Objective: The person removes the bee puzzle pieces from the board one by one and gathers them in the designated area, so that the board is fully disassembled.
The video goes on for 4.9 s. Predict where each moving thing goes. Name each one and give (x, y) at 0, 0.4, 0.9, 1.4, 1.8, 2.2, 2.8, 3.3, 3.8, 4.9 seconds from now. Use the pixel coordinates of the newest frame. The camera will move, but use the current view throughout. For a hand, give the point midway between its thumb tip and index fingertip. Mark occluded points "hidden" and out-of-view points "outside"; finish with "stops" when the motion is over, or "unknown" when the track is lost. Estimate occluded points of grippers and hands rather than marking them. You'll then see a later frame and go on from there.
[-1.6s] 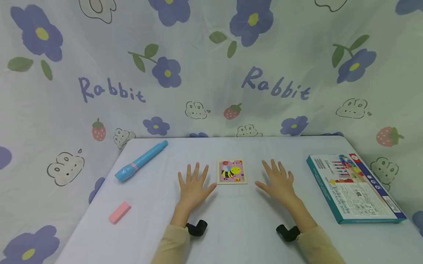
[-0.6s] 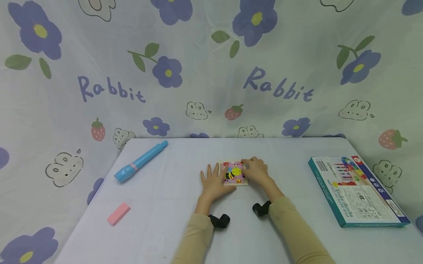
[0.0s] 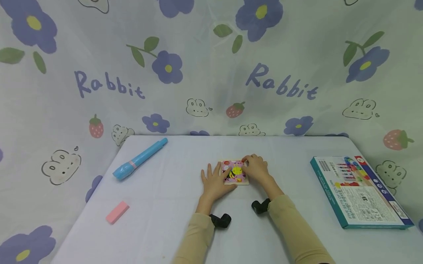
pink corner puzzle piece: (241, 164) (241, 164) (241, 164) (241, 164) (241, 164) (241, 164) (242, 162) (246, 159) (262, 160) (293, 164)
right hand: (240, 165) (240, 165) (240, 164) (244, 160) (242, 162) (238, 161) (237, 164) (244, 158) (261, 158) (295, 162)

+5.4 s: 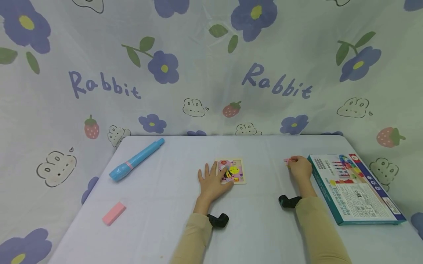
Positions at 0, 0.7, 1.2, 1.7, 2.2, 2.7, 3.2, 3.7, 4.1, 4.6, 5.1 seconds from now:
pink edge puzzle piece: (230, 164) (230, 164) (230, 164) (230, 164) (230, 163) (232, 159) (250, 157) (269, 159) (278, 161) stops
right hand: (290, 160) (259, 156) (234, 162) (230, 166) (229, 162) (233, 160) (252, 157) (271, 158) (281, 160) (284, 161) (279, 159)

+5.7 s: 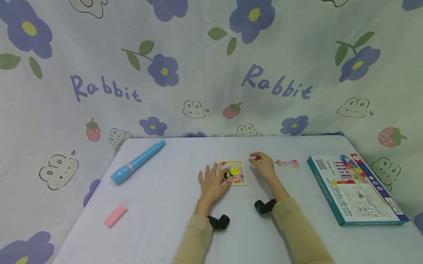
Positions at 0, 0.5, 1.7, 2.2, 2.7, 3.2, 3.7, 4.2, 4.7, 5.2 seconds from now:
pink puzzle piece with red spot: (223, 164) (223, 164) (224, 164) (225, 164) (241, 158) (260, 160) (270, 162) stops
right hand: (248, 158) (229, 165) (222, 168) (221, 164) (237, 157) (257, 156) (269, 160) (273, 160) (269, 159) (247, 164)

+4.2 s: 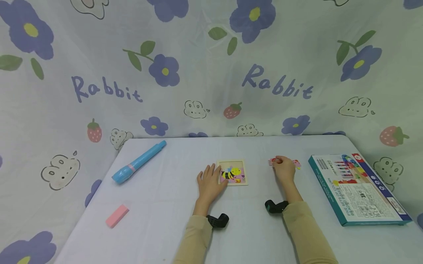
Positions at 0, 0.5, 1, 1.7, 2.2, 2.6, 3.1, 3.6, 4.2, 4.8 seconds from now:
yellow and pink bee face puzzle piece: (240, 172) (240, 172) (240, 172) (240, 172) (240, 172) (240, 170) (248, 166) (267, 167) (282, 169) (296, 172)
right hand: (274, 160) (270, 159) (248, 164) (238, 171) (238, 172) (239, 171) (248, 166) (266, 165) (284, 167) (299, 171)

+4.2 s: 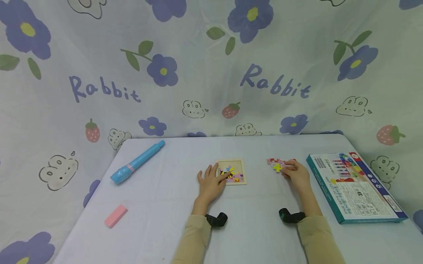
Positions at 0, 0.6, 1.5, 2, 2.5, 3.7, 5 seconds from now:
yellow and pink bee face puzzle piece: (280, 168) (294, 171) stops
right hand: (282, 166) (298, 170) (299, 170) (287, 165) (261, 164) (228, 170) (227, 168)

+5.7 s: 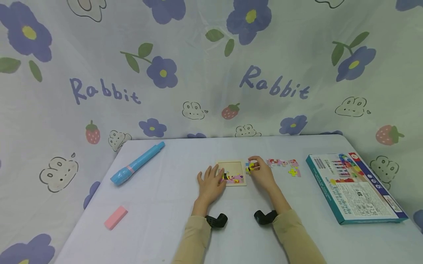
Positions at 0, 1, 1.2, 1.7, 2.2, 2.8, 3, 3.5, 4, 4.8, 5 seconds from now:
striped bee body puzzle piece: (251, 166) (281, 172) (283, 172) (288, 173) stops
pink and black bee tail puzzle piece: (224, 175) (224, 175) (224, 175) (224, 175) (224, 175) (224, 175) (224, 175) (224, 175) (224, 175) (226, 168) (232, 167)
right hand: (247, 166) (282, 170) (285, 171) (291, 173) (288, 171) (260, 165) (250, 166) (229, 171) (221, 173) (225, 168) (231, 166)

